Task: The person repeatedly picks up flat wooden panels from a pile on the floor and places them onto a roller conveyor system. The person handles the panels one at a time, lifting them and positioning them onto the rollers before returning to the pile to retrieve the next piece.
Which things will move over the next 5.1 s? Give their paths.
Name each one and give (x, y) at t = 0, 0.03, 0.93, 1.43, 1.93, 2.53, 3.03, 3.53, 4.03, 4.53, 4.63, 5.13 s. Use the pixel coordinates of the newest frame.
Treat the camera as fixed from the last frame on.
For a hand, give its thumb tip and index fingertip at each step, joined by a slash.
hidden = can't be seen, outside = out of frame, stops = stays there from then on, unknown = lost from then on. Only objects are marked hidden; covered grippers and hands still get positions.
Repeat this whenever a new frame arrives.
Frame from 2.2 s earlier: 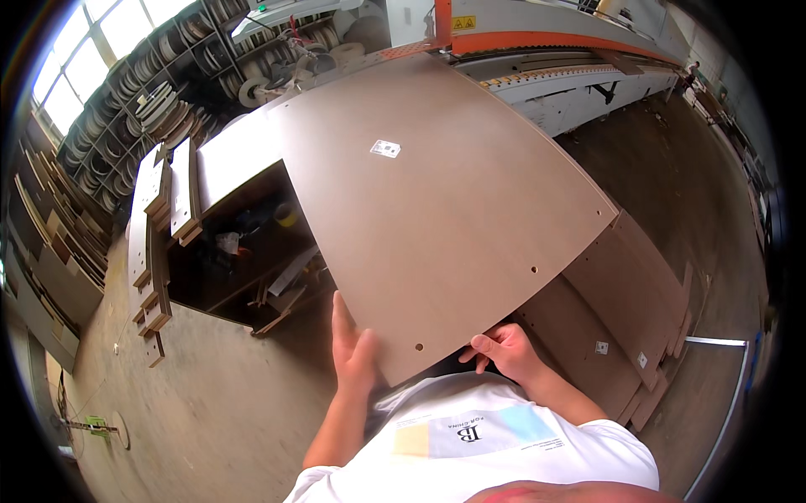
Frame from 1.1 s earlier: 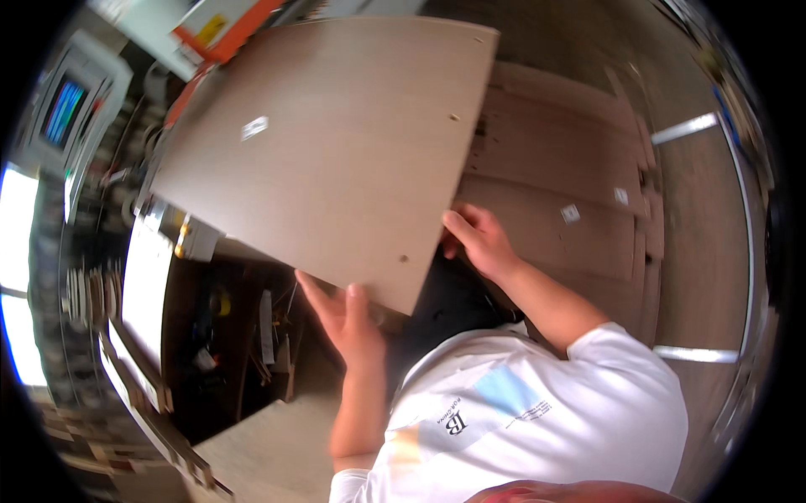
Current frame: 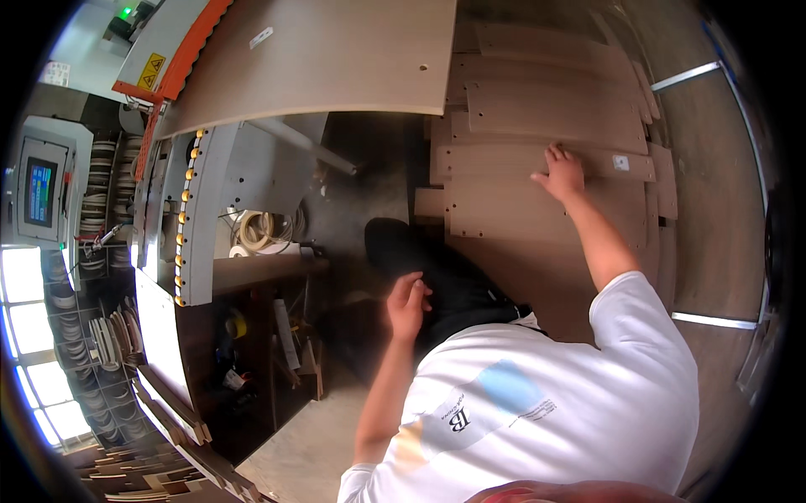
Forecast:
long narrow wooden strip: (544, 163) (542, 165) (384, 314) (252, 470) (177, 474) (191, 465) (162, 439) hidden hidden hidden hidden hidden
brown plank with corner holes: (554, 113) (554, 113) (554, 113) (554, 113) (554, 113) (554, 113) (554, 113) (554, 113) (555, 114) (502, 174) (488, 188) (486, 194)
left hand: (420, 283)/(422, 274) (420, 282)/(422, 274) (362, 319)/(361, 307) (291, 444)/(269, 442) (240, 498)/(224, 501) (231, 486)/(228, 489) (211, 459)/(200, 454) (390, 318)/(391, 309) (401, 320)/(399, 320) (398, 320)/(397, 317) (399, 320)/(397, 319) (405, 312)/(405, 311)
right hand: (535, 178)/(546, 148) (530, 182)/(541, 149) (462, 261)/(446, 228) (342, 336)/(310, 329) (396, 299)/(375, 289) (415, 294)/(399, 284) (405, 300)/(397, 291) (456, 224)/(456, 206) (555, 150)/(571, 129) (523, 204)/(537, 183) (551, 208)/(571, 194) (562, 260)/(568, 264)

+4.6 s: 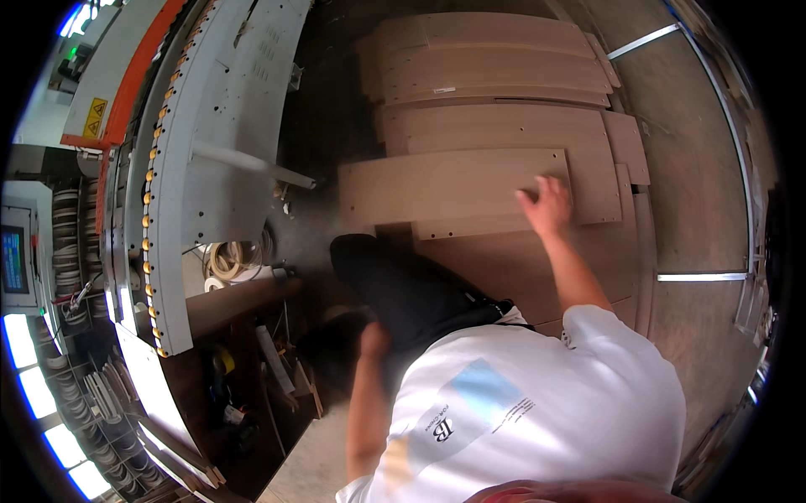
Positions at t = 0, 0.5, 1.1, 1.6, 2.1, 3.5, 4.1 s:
brown plank with corner holes: (453, 185) (451, 191) (434, 170) (279, 197) (162, 316) (171, 141) outside
left hand: (383, 328)/(381, 327) (388, 320)/(388, 319) (395, 315)/(392, 307) (374, 312)/(368, 301) (199, 274)/(173, 243) (172, 171)/(158, 144) (363, 208)/(352, 186)
right hand: (522, 195)/(540, 178) (539, 245)/(546, 248) (540, 203)/(521, 204) (451, 178)/(433, 182) (296, 189)/(293, 200) (365, 284)/(366, 274) (509, 201)/(512, 189)

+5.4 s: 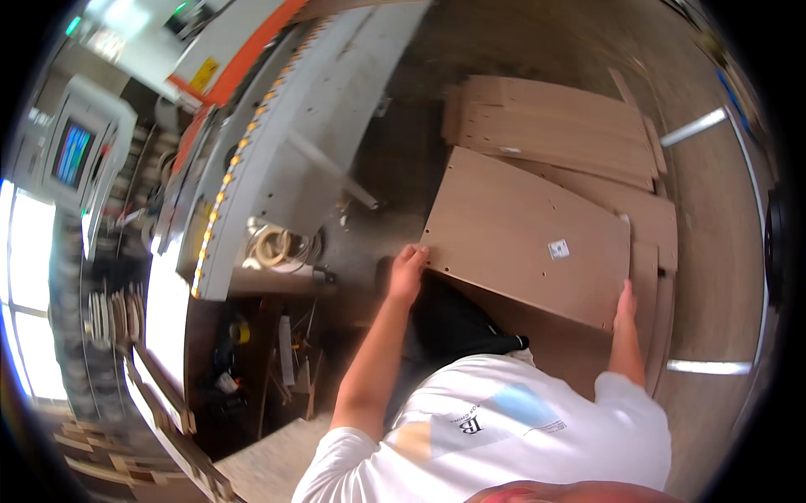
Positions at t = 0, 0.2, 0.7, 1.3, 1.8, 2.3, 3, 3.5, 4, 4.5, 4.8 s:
medium rectangular panel with label: (529, 236) (485, 229) (320, 217) (241, 235) (243, 212) (287, 152) (300, 69) stops
short narrow strip with label: hidden hidden (546, 216) (546, 216) (546, 216) (546, 216) (549, 214) (505, 209) (359, 322) (156, 362) (155, 394)
left hand: (422, 250)/(425, 250) (377, 261)/(378, 255) (254, 269)/(251, 259) (285, 301)/(259, 292) (276, 275)/(250, 273) (287, 218)/(261, 220) (399, 338)/(396, 330) (404, 319)/(395, 302) (350, 356)/(335, 346) (196, 396)/(183, 402) (173, 406)/(169, 416)
right hand: (626, 278)/(620, 288) (602, 273)/(591, 278) (486, 219)/(471, 223) (335, 288)/(332, 270) (408, 319)/(406, 301) (406, 324)/(403, 311) (560, 225)/(561, 203) (531, 220)/(530, 201) (407, 296)/(388, 286) (399, 317)/(384, 305) (416, 322)/(406, 313)

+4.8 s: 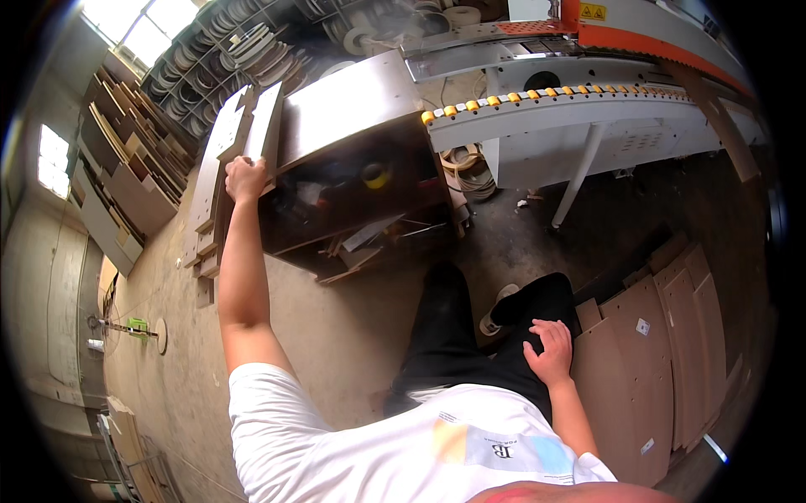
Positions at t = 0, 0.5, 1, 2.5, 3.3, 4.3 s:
left hand: (263, 157)/(247, 159) (261, 158)/(245, 157) (446, 270)/(446, 256) (476, 335)/(475, 330) (468, 336)/(471, 330) (461, 308)/(471, 301)
right hand: (530, 344)/(536, 331) (531, 337)/(536, 327) (527, 333)/(533, 326) (665, 347)/(683, 349) (667, 347)/(678, 348) (592, 331)/(608, 316)

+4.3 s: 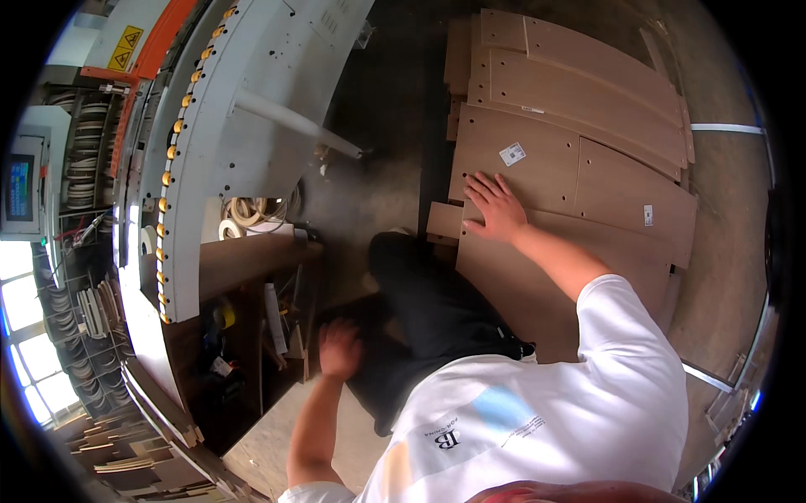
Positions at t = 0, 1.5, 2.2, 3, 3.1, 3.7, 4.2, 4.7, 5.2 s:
brown plank with end holes: (604, 63) (604, 63) (599, 69) (536, 106) (534, 111) (523, 112) (392, 85) (218, 183) (180, 173)
left hand: (358, 340)/(356, 327) (361, 297)/(359, 294) (367, 293)/(363, 293) (363, 271)/(358, 266) (362, 274)/(357, 268) (366, 267)/(364, 268) (415, 224)/(361, 197) (285, 217)/(249, 217) (231, 190)/(212, 191)
right hand: (470, 218)/(471, 186) (482, 199)/(477, 184) (536, 81)/(541, 67) (570, 96)/(593, 88) (609, 122)/(637, 125) (600, 187)/(591, 184) (559, 193)/(539, 185) (366, 227)/(356, 211) (313, 205)/(314, 191)

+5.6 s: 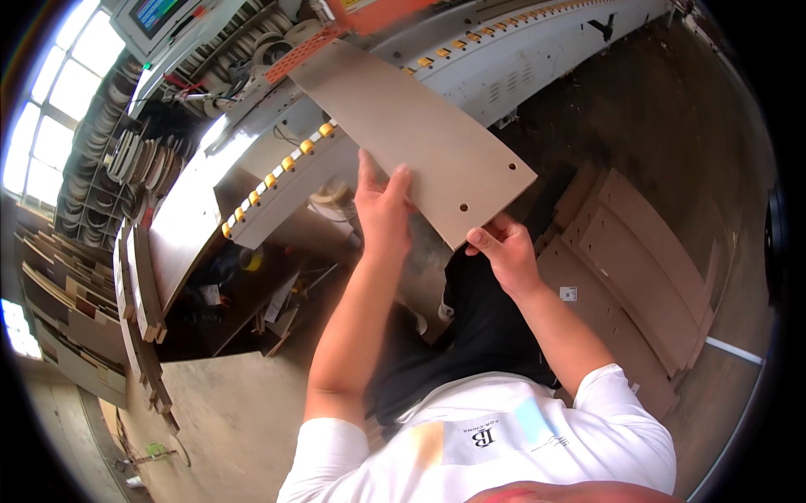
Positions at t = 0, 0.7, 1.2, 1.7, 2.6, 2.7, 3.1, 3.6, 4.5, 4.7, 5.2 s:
brown plank with end holes: (409, 136) (650, 33) (650, 33) (650, 33) (650, 33) (650, 33) (650, 33) (650, 33) (650, 33) hidden hidden
long brown plank with end holes: (640, 279) (640, 279) (643, 281) (638, 287) (521, 278) (504, 268) (468, 217) (421, 211) (445, 163) (471, 151) (528, 111)
left hand: (406, 168)/(372, 151) (482, 198)/(473, 183) (500, 308)/(508, 304) (509, 306)/(516, 303) (477, 286)/(490, 285) (451, 276)/(467, 273) (371, 185)/(381, 180) (384, 221)/(349, 200) (413, 170)/(373, 151) (437, 149)/(396, 130) (508, 236)/(502, 216)
right hand: (472, 228)/(466, 214) (551, 259)/(568, 236) (623, 298)/(638, 250) (613, 298)/(626, 256) (617, 308)/(639, 300) (628, 323)/(640, 323) (595, 330)/(582, 326) (509, 357)/(498, 354) (534, 296)/(525, 296) (556, 268)/(545, 268) (578, 270)/(592, 253)

